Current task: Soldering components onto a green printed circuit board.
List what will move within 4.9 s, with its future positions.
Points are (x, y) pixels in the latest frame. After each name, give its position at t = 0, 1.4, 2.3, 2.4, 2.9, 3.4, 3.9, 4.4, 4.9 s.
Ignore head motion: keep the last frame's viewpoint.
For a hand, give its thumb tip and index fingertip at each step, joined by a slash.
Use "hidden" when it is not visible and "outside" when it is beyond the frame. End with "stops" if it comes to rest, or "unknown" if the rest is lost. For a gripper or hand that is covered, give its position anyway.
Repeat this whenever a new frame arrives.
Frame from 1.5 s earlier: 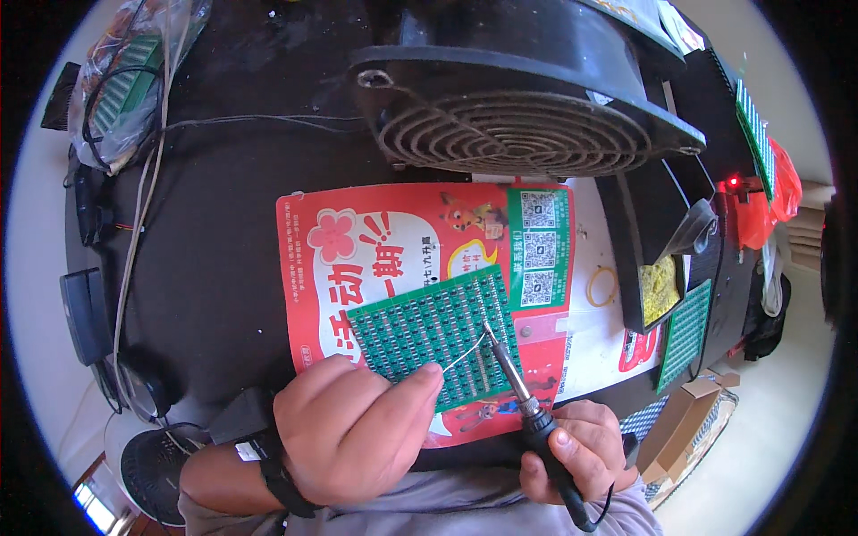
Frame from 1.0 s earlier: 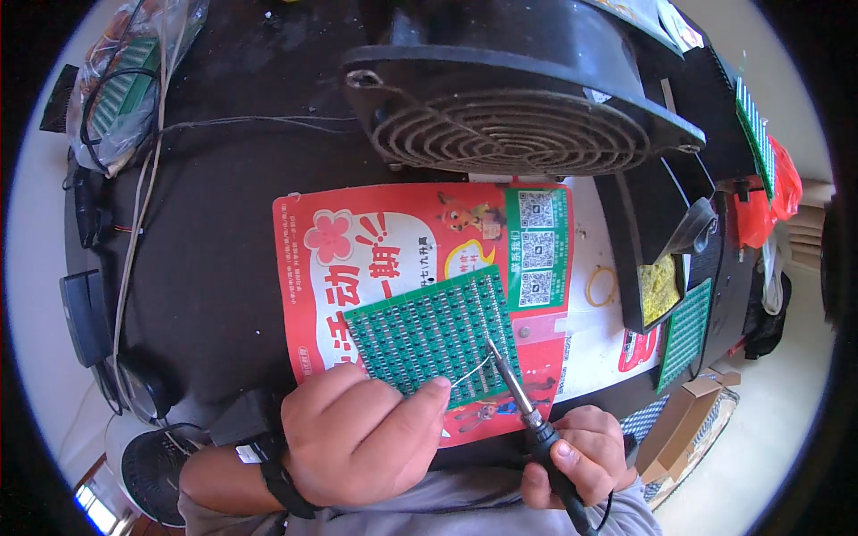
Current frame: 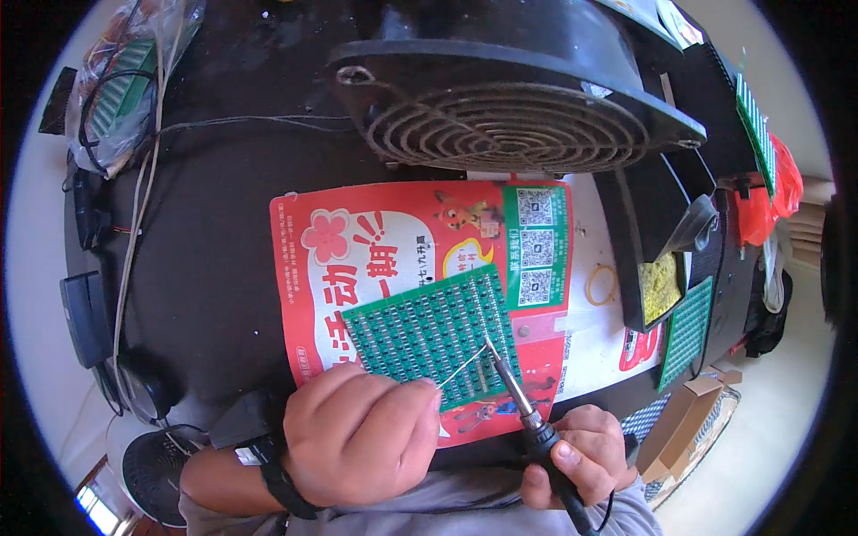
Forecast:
black-handled soldering iron: (538, 431) (554, 451) (728, 346) (689, 405) (563, 439) (563, 435) (694, 388) (722, 375) (565, 435)
thin silver solder wire: (463, 366) (460, 387) (475, 403) (474, 394) (470, 391) (472, 391) (480, 399) (460, 409) (461, 391)
left hand: (421, 394)/(431, 389) (408, 408)/(413, 401) (421, 421)/(417, 420) (422, 414)/(421, 409) (421, 417)/(420, 416) (422, 412)/(428, 409) (421, 421)/(412, 416) (396, 417)/(388, 405) (397, 416)/(402, 414)
right hand: (525, 461)/(556, 447) (545, 484)/(580, 462) (704, 378)/(740, 354) (674, 437)/(713, 407) (549, 462)/(590, 442) (550, 459)/(591, 438) (702, 440)/(723, 394) (699, 422)/(743, 385) (545, 462)/(591, 443)

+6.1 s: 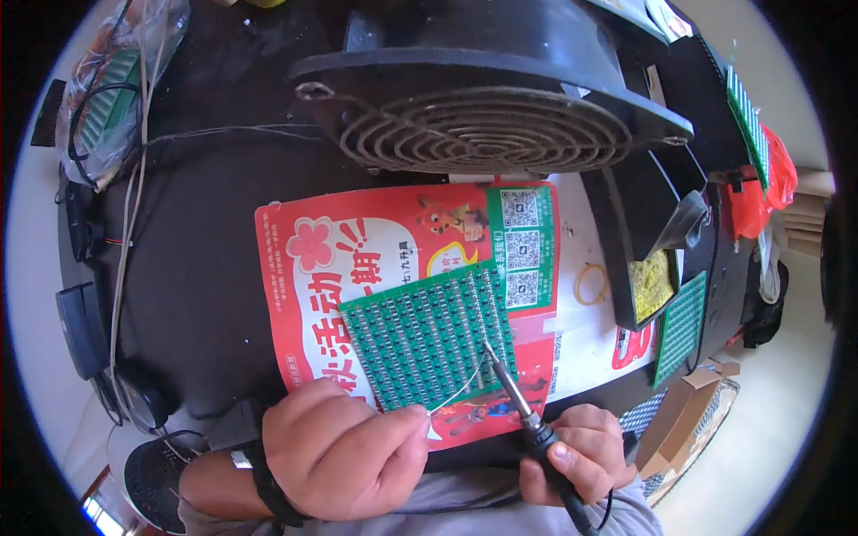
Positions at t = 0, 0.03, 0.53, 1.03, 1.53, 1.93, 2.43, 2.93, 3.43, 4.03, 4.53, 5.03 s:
black-handled soldering iron: (538, 433) (537, 435) (539, 439) (539, 435) (541, 442) (542, 448) (541, 452) stops
thin silver solder wire: (461, 389) (462, 389) (467, 386) (472, 390) (473, 392) (474, 394) (475, 393) stops
left hand: (401, 416)/(409, 415) (401, 416)/(409, 415) (411, 415)/(420, 412) (422, 419)/(428, 419) (425, 418)/(432, 417) (427, 414)/(435, 416) (427, 414)/(441, 410) (433, 418)/(446, 409) (429, 418)/(448, 406) (432, 416)/(454, 403) stops
right hand: (523, 457)/(555, 449) (523, 458)/(554, 451) (525, 459)/(553, 455) (525, 458)/(553, 454) (526, 464)/(554, 461) (526, 469)/(553, 465) (527, 472)/(553, 469) stops

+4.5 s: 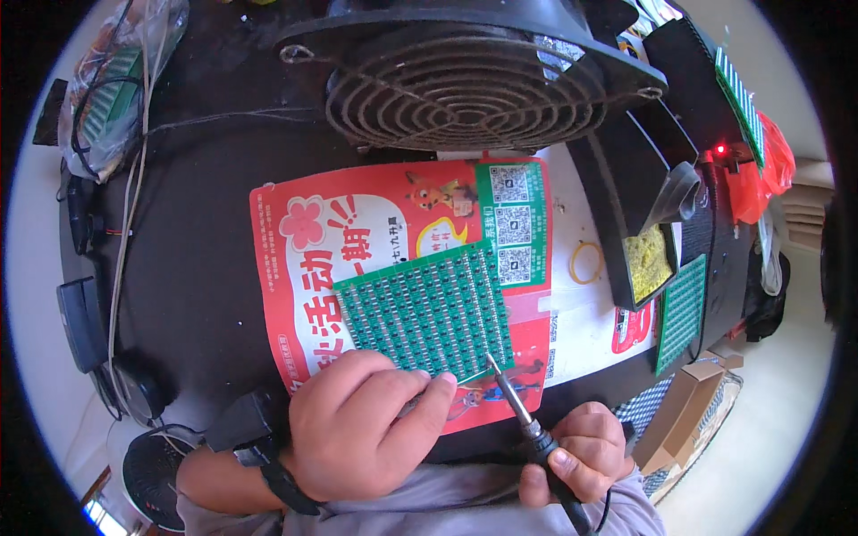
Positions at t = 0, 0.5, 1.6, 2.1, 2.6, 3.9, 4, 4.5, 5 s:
black-handled soldering iron: (539, 440) (537, 444) (541, 446) (565, 435) (569, 435) (577, 433) (579, 430) (690, 524) (703, 494)
thin silver solder wire: (473, 377) (472, 376) (467, 378) (467, 379) (467, 379) (457, 380) (456, 383) (229, 287) (287, 307)
left hand: (424, 400)/(449, 383) (427, 399)/(449, 383) (424, 397)/(442, 383) (424, 397)/(439, 384) (421, 399)/(439, 383) (412, 399)/(425, 388) (412, 399)/(422, 390) (189, 344)/(195, 325) unknown
right hand: (525, 461)/(552, 460) (528, 463)/(550, 465) (537, 470)/(561, 462) (569, 464)/(594, 438) (578, 462)/(601, 434) (593, 456)/(610, 431) (597, 452)/(611, 428) outside/(686, 514) outside/(708, 489)

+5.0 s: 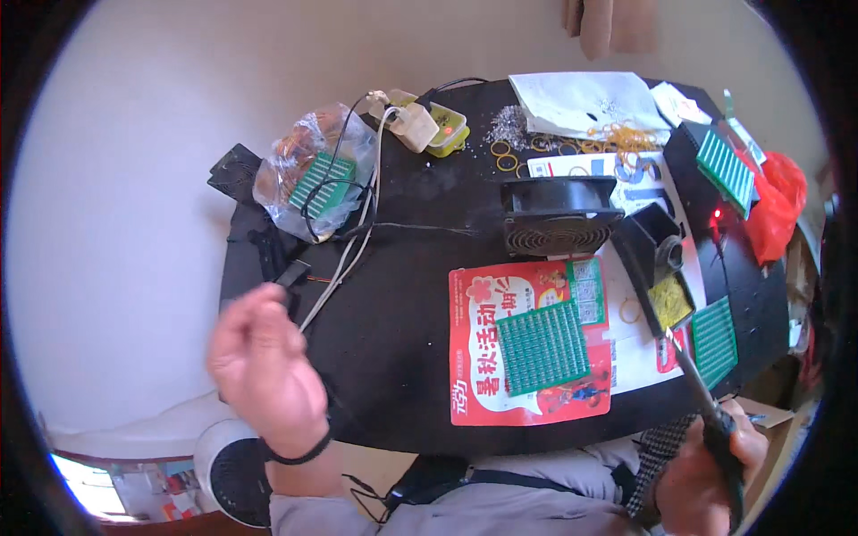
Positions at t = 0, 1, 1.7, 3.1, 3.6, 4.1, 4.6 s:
black-handled soldering iron: (715, 421) (687, 335) (602, 367) (587, 358) (587, 364) (590, 379) (588, 381)
thin silver solder wire: (476, 319) (520, 344) (527, 340) (534, 343) (523, 336) (531, 349) (534, 346)
left hand: (260, 306)/(266, 290) (485, 357)/(480, 354) (497, 360)/(496, 353) (500, 371)/(506, 350) (478, 353)/(480, 334) (497, 371)/(498, 357) (503, 370)/(506, 355)
right hand: (718, 477)/(721, 422) (678, 353)/(703, 338) (602, 398)/(619, 358) (585, 382)/(603, 352) (583, 392)/(600, 358) (586, 412)/(598, 376) (587, 417)/(602, 376)

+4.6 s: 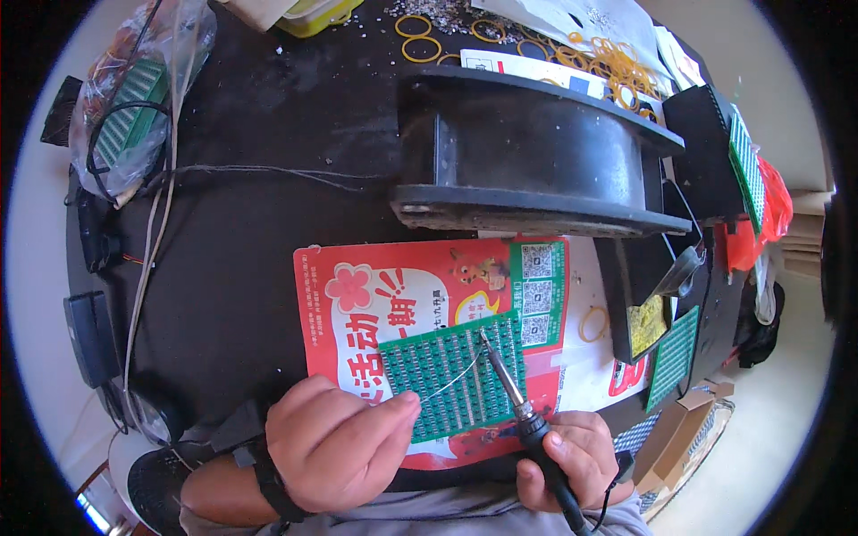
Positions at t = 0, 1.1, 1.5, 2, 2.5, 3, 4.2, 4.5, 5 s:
black-handled soldering iron: (531, 425) (530, 431) (534, 440) (531, 441) (531, 436) (530, 435) (533, 439) stops
thin silver solder wire: (453, 381) (462, 374) (463, 376) (463, 382) (459, 381) (459, 372) (455, 399) stops
left hand: (405, 411)/(409, 405) (407, 411)/(424, 401) (411, 411)/(426, 401) (407, 414)/(427, 400) (408, 410)/(420, 405) (410, 409)/(423, 398) (402, 419)/(406, 410) (404, 419)/(409, 415) (407, 418)/(416, 416)
right hand: (527, 464)/(556, 434) (518, 459)/(546, 443) (526, 470)/(554, 454) (521, 467)/(549, 454) (520, 465)/(547, 450) (525, 467)/(551, 451) (522, 465)/(554, 449) (522, 467)/(554, 454) (527, 476)/(555, 460)

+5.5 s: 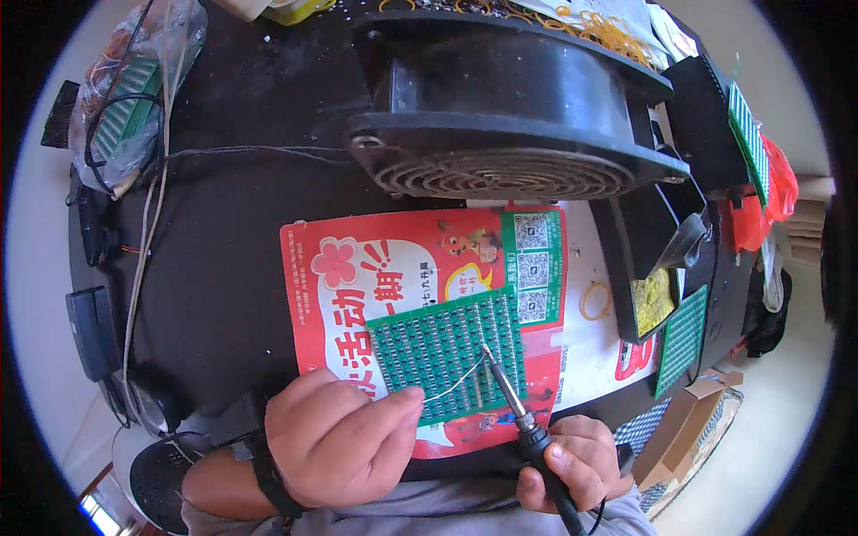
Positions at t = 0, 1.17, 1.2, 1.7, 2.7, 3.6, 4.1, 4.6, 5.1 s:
black-handled soldering iron: (532, 435) (531, 437) (529, 436) (530, 442) (531, 447) (533, 447) (583, 457) (711, 343) (553, 450)
thin silver solder wire: (457, 383) (460, 378) (460, 378) (461, 382) (464, 394) (460, 392) (386, 417) (449, 398) (446, 405)
left hand: (399, 408)/(408, 399) (405, 401)/(419, 394) (405, 402)/(419, 395) (404, 406)/(421, 397) (412, 414)/(420, 412) (410, 410)/(411, 405) (316, 422)/(307, 417) (381, 420)/(381, 420) (393, 423)/(393, 416)
right hand: (523, 465)/(554, 448) (516, 463)/(548, 448) (516, 462)/(547, 447) (518, 470)/(548, 456) (522, 474)/(550, 462) (525, 474)/(553, 460) (581, 501)/(613, 458) (677, 381)/(713, 360) (544, 475)/(579, 448)

